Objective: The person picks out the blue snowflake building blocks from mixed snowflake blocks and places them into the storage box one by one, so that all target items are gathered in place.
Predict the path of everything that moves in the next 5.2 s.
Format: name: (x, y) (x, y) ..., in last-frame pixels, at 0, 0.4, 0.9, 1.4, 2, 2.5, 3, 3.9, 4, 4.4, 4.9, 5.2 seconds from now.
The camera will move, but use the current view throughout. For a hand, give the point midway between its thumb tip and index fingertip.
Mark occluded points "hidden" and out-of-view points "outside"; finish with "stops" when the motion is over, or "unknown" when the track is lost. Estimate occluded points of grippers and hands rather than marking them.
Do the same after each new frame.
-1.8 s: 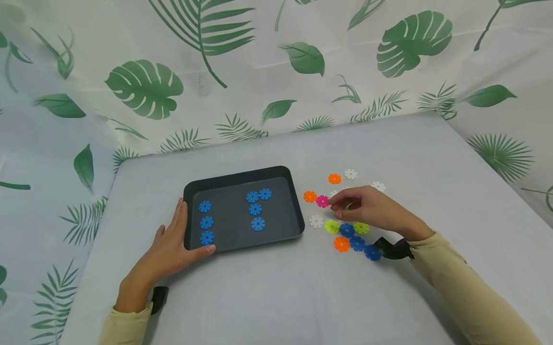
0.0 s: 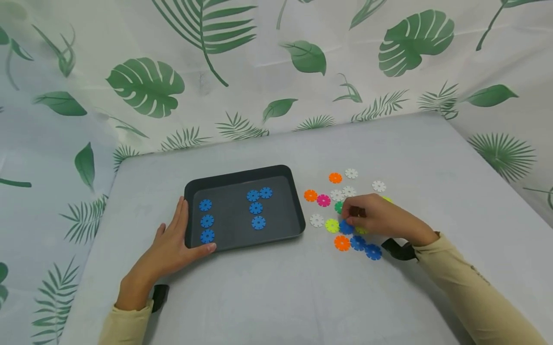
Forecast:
blue snowflake block: (347, 226) (336, 219) (320, 206) (306, 197) (280, 194) (262, 194) (246, 194) (224, 194) (222, 194) (220, 197) (221, 202) (221, 203)
right hand: (354, 223) (345, 214) (332, 201) (318, 193) (294, 189) (275, 190) (260, 189) (237, 189) stops

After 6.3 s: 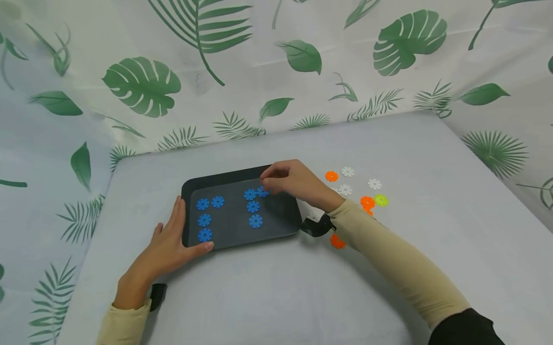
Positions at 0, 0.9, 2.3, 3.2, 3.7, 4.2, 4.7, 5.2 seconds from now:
blue snowflake block: hidden (370, 250) (370, 250) (369, 248) (370, 249) (373, 249) (361, 240) (344, 229)
right hand: (271, 182) (318, 185) (368, 219) (374, 247) (375, 250) (382, 243) (372, 233) (357, 224)

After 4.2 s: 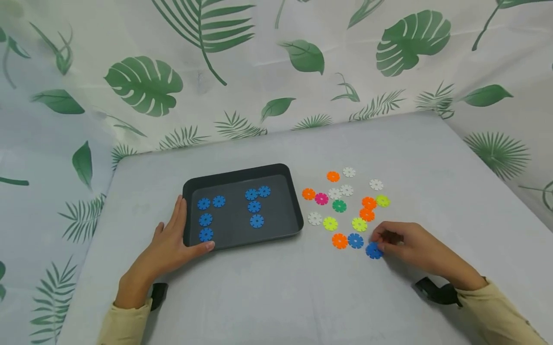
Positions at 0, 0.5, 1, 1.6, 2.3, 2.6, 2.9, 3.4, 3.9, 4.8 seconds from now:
blue snowflake block: (374, 250) (362, 241) (345, 229) (332, 222) (305, 215) (292, 213) (279, 212) (258, 207) (237, 196) (229, 187)
right hand: (383, 244) (374, 234) (358, 224) (344, 218) (317, 211) (306, 209) (292, 208) (271, 202) (251, 191) (241, 183)

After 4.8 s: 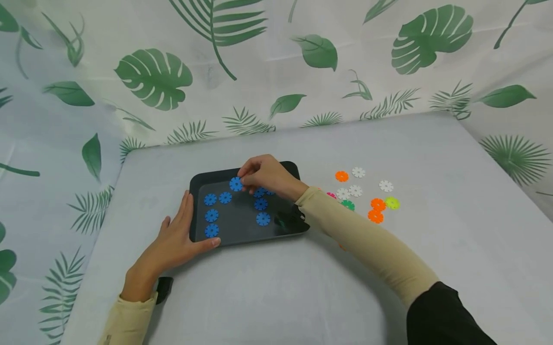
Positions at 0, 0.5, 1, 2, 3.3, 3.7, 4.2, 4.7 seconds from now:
blue snowflake block: (237, 184) (238, 189) (239, 193) stops
right hand: (249, 180) (250, 185) (253, 188) (275, 179) (334, 194) (351, 205) (368, 220) (372, 237)

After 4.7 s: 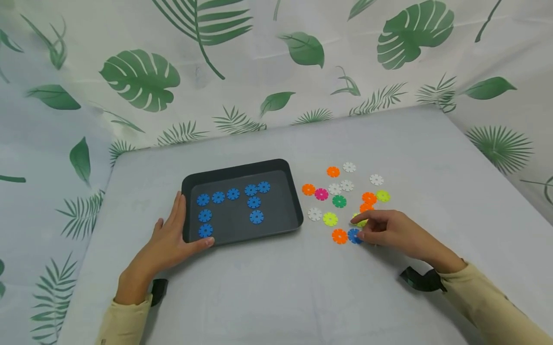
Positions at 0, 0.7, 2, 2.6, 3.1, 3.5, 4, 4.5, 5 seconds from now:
blue snowflake block: (355, 235) (356, 236) (340, 230) (328, 221) (313, 213) (302, 209) (286, 204) (270, 199) (253, 191)
right hand: (363, 230) (363, 238) (352, 225) (339, 216) (325, 211) (314, 206) (298, 200) (282, 194) (266, 188)

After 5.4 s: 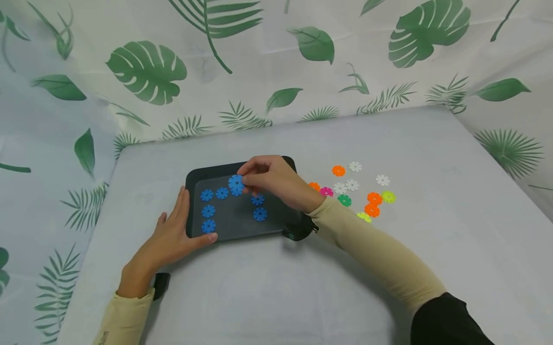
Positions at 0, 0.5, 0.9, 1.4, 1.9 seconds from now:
blue snowflake block: (236, 183) (224, 178) (217, 186) (221, 200) (223, 206)
right hand: (251, 178) (237, 174) (229, 181) (233, 196) (233, 201)

